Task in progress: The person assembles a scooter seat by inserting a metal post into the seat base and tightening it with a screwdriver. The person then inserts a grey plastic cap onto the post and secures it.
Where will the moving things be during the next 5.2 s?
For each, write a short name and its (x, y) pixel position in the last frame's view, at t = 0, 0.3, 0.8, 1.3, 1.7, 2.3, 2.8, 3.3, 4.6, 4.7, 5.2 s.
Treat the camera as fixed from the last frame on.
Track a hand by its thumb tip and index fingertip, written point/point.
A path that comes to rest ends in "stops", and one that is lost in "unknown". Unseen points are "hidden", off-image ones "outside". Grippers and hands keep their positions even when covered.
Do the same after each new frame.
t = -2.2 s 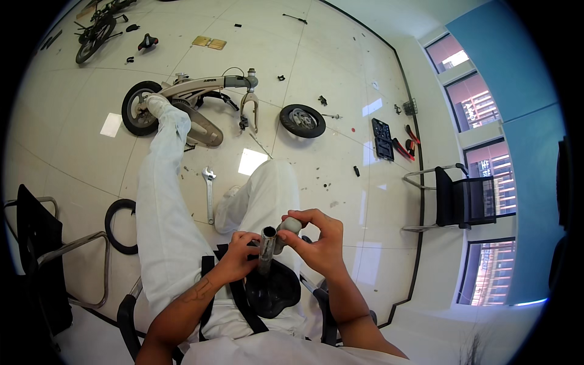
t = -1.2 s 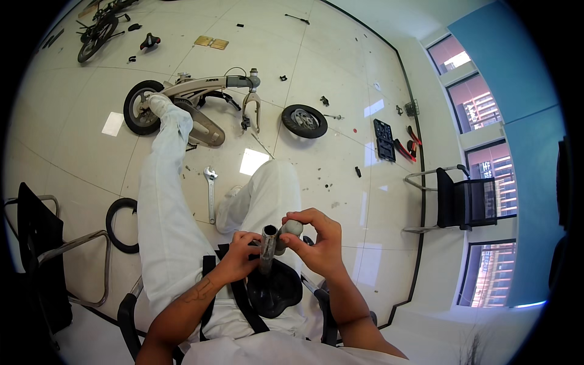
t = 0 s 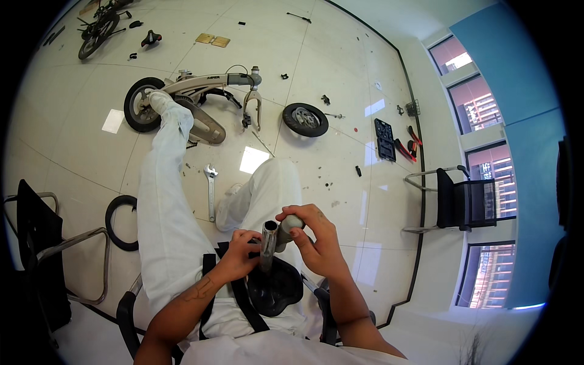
right hand: (289, 230)/(285, 210) (286, 228)/(290, 209) (291, 232)/(288, 209) (284, 233)/(297, 212) (283, 228)/(298, 211) (296, 227)/(287, 207) (292, 239)/(289, 218) (282, 236)/(296, 221) (278, 239)/(297, 226) (277, 240)/(295, 223) (288, 244)/(292, 223)

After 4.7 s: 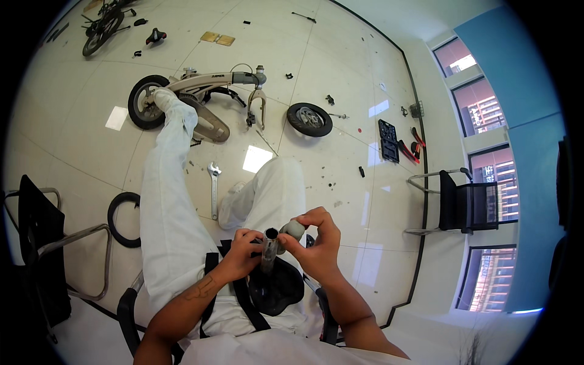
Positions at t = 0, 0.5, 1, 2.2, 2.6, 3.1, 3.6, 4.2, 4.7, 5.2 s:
black scooter seat with metal post: (270, 276) (271, 275) (271, 275) (271, 274) (271, 274) (269, 273) (226, 253) (212, 240) stops
grey-handled screwdriver: (292, 230) (288, 231) (289, 230) (289, 223) (290, 228) (293, 233) (275, 248) (255, 238) (251, 239) (256, 234)
left hand: (262, 261)/(271, 252) (262, 261)/(271, 253) (263, 261)/(272, 252) (263, 261)/(270, 252) (264, 261)/(270, 252) (259, 249)/(256, 225) (215, 238)/(192, 225) (203, 242)/(188, 233) stops
right hand: (280, 238)/(298, 222) (291, 243)/(295, 222) (281, 244)/(292, 215) (288, 229)/(290, 207) (296, 228)/(291, 207) (313, 231)/(308, 208) (312, 270)/(323, 244) (283, 254)/(286, 236) (276, 255)/(276, 243) (291, 244)/(283, 234)

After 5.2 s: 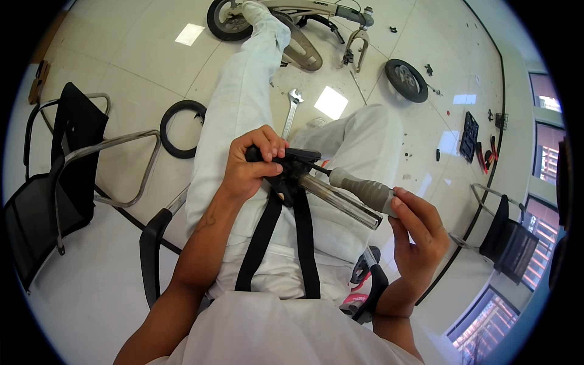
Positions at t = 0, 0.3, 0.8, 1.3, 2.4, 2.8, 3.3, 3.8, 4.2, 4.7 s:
grey-handled screwdriver: (356, 187) (354, 191) (354, 193) (353, 194) (355, 194) (352, 190) (339, 198) (338, 205) stops
left hand: (279, 175)/(262, 162) (277, 177)/(254, 166) (278, 177)/(256, 166) (278, 177)/(256, 166) (279, 178)/(256, 166) (281, 174)/(258, 162) (280, 181)/(258, 167) stops
right hand: (389, 213)/(393, 201) (389, 218)/(393, 203) (385, 223)/(393, 205) (381, 225)/(394, 205) (379, 221)/(399, 202) (373, 218)/(381, 190) (345, 226)/(349, 198) (343, 225)/(345, 205) (353, 215)/(354, 202) (352, 235)/(355, 210)

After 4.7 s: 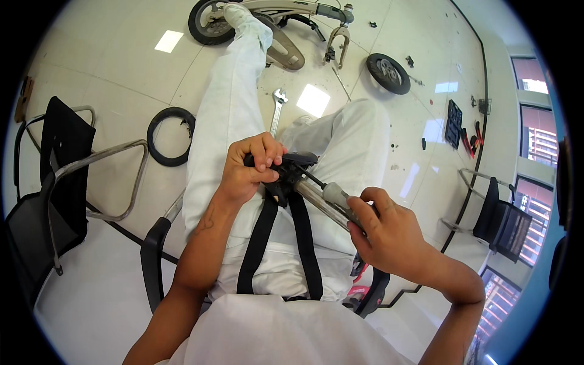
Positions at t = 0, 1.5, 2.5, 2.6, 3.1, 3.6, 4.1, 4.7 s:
black scooter seat with metal post: (288, 176) (290, 178) (280, 178) (280, 176) (280, 174) (284, 177) (285, 170) (280, 167)
grey-handled screwdriver: (339, 198) (342, 196) (347, 184) (347, 182) (342, 180) (343, 181) (343, 178) (317, 175)
left hand: (278, 183)/(253, 171) (277, 186)/(253, 173) (283, 177)/(265, 167) (283, 176)/(266, 166) (283, 177)/(266, 166) (282, 183)/(262, 171) (270, 173)/(254, 149) (265, 170)/(253, 128)
right hand: (351, 225)/(353, 202) (356, 197)/(345, 193) (357, 197)/(354, 176) (359, 198)/(355, 176) (359, 197)/(355, 176) (357, 186)/(354, 181) (354, 192)/(354, 173) (331, 194)/(328, 170)

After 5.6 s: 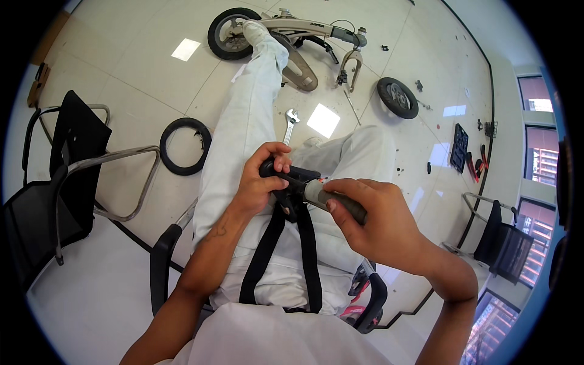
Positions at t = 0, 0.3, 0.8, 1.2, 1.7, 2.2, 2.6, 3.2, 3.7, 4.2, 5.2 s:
black scooter seat with metal post: (292, 188) (296, 187) (293, 179) (287, 181) (295, 159) (264, 150) (274, 156) (281, 163) (292, 167) (295, 173) (290, 193)
grey-handled screwdriver: (325, 196) (334, 189) (381, 154) (341, 162) (339, 163) (357, 182) (355, 222) (352, 226) (336, 228) (332, 231) (321, 249)
left hand: (283, 191)/(287, 150) (286, 188)/(289, 144) (261, 169)/(253, 124) (233, 154)/(243, 127) (254, 173)/(290, 140) (218, 148)/(272, 121) (224, 155)/(289, 133) (235, 163)/(299, 143) (272, 165)/(307, 156) (270, 168)/(309, 163) (280, 183)/(302, 181)
right hand: (333, 205)/(332, 191) (343, 194)/(342, 185) (382, 182)/(386, 155) (329, 185)/(347, 154) (326, 179)/(340, 162) (352, 206)/(364, 179) (368, 234)/(373, 218) (365, 239)/(368, 225) (352, 247)/(350, 242) (354, 251)/(349, 247) (342, 261)/(332, 251)

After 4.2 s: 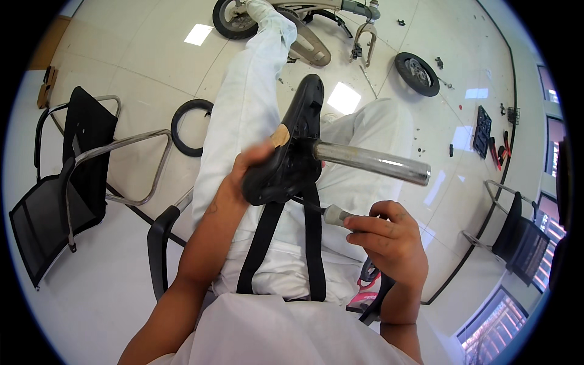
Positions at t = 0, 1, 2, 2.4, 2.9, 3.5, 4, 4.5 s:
black scooter seat with metal post: (294, 150) (291, 172) (296, 170) (289, 162) (280, 153) stops
grey-handled screwdriver: (337, 216) (325, 235) (332, 234) (336, 234) (322, 239) (316, 233) stops
left hand: (263, 144)/(312, 138) (279, 161)/(307, 159) (282, 163)/(309, 155) (257, 161)/(297, 144) (248, 146)/(301, 140) (246, 145)/(301, 141) (249, 144)/(301, 139) (251, 144)/(300, 138)
right hand: (361, 240)/(355, 236) (348, 250)/(335, 238) (335, 246)/(337, 232) (343, 245)/(342, 232) (336, 257)/(333, 236) (346, 250)/(330, 233) stops

